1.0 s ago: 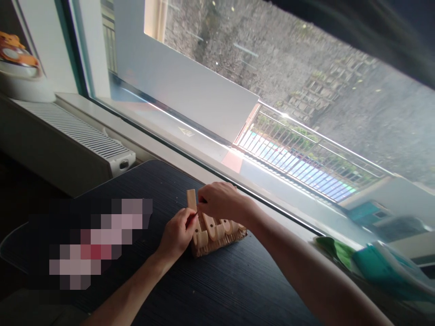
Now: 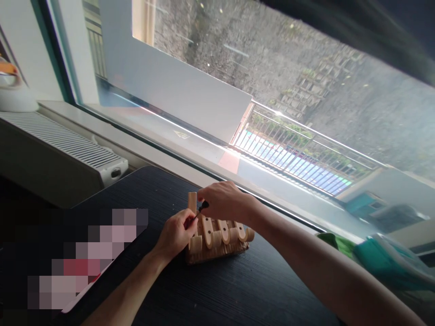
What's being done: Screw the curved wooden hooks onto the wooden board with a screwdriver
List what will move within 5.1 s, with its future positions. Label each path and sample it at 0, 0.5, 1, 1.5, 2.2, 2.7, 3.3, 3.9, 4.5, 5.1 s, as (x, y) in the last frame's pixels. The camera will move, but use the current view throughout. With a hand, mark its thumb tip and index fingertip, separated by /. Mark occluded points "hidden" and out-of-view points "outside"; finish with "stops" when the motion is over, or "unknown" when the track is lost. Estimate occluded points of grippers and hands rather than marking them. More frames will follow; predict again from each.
small screwdriver with black and red handle: (203, 206) (200, 207) (198, 208) (196, 210) (195, 207) (198, 206) (197, 209) (195, 211) stops
right hand: (204, 209)/(202, 207) (203, 207)/(200, 209) (200, 209)/(197, 211) (200, 209)/(195, 211) (197, 206)/(194, 209) (197, 207)/(200, 211) (200, 206)/(202, 211) (194, 207)/(197, 211) (195, 208)/(196, 212) (199, 209)/(198, 213)

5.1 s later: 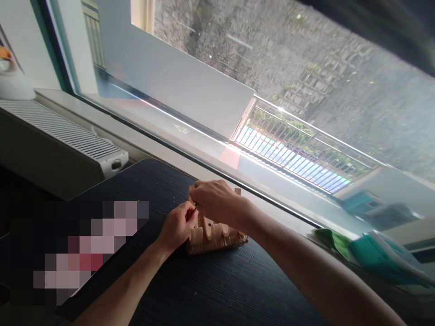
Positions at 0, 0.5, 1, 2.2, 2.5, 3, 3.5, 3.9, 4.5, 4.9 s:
small screwdriver with black and red handle: (197, 205) (203, 200) (199, 204) (209, 207) (206, 207) (207, 204) (207, 207) (204, 208) (206, 204) (205, 202)
right hand: (201, 201)/(199, 205) (206, 202)/(202, 200) (200, 200)/(201, 204) (209, 209)/(209, 208) (207, 208)/(207, 211) (210, 206)/(204, 206) (209, 207)/(212, 208) (207, 209)/(207, 213) (211, 206)/(205, 206) (203, 200)/(206, 203)

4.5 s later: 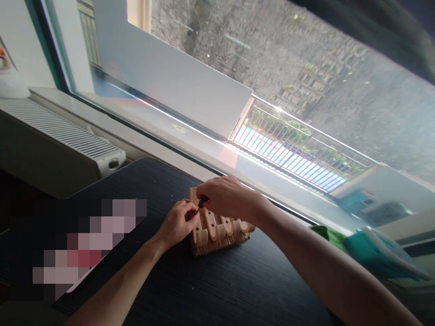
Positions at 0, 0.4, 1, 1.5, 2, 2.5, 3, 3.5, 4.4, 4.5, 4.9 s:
small screwdriver with black and red handle: (203, 201) (201, 200) (201, 205) (204, 201) (201, 201) (199, 201) (200, 198) (197, 200) (220, 191) stops
left hand: (196, 213)/(196, 216) (196, 213)/(195, 217) (195, 214)/(196, 216) (196, 213)/(195, 217) (195, 213)/(194, 217) (195, 213)/(196, 216) (195, 213)/(196, 215) (195, 213)/(197, 215) (207, 208)/(208, 211) stops
right hand: (207, 203)/(201, 203) (199, 197)/(202, 200) (203, 207)/(203, 212) (206, 204)/(201, 203) (200, 198)/(202, 203) (201, 203)/(201, 206) (198, 200)/(197, 197) (195, 190)/(197, 192) (219, 191)/(212, 182) (218, 193)/(210, 182) (216, 191)/(208, 181)

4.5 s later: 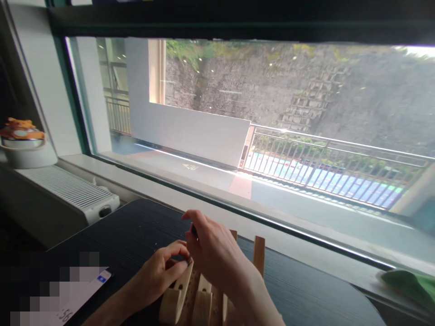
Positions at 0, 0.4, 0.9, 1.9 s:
right hand: (193, 234)/(183, 219) (190, 232)/(180, 218) (186, 237)/(178, 217) (181, 236)/(178, 225)

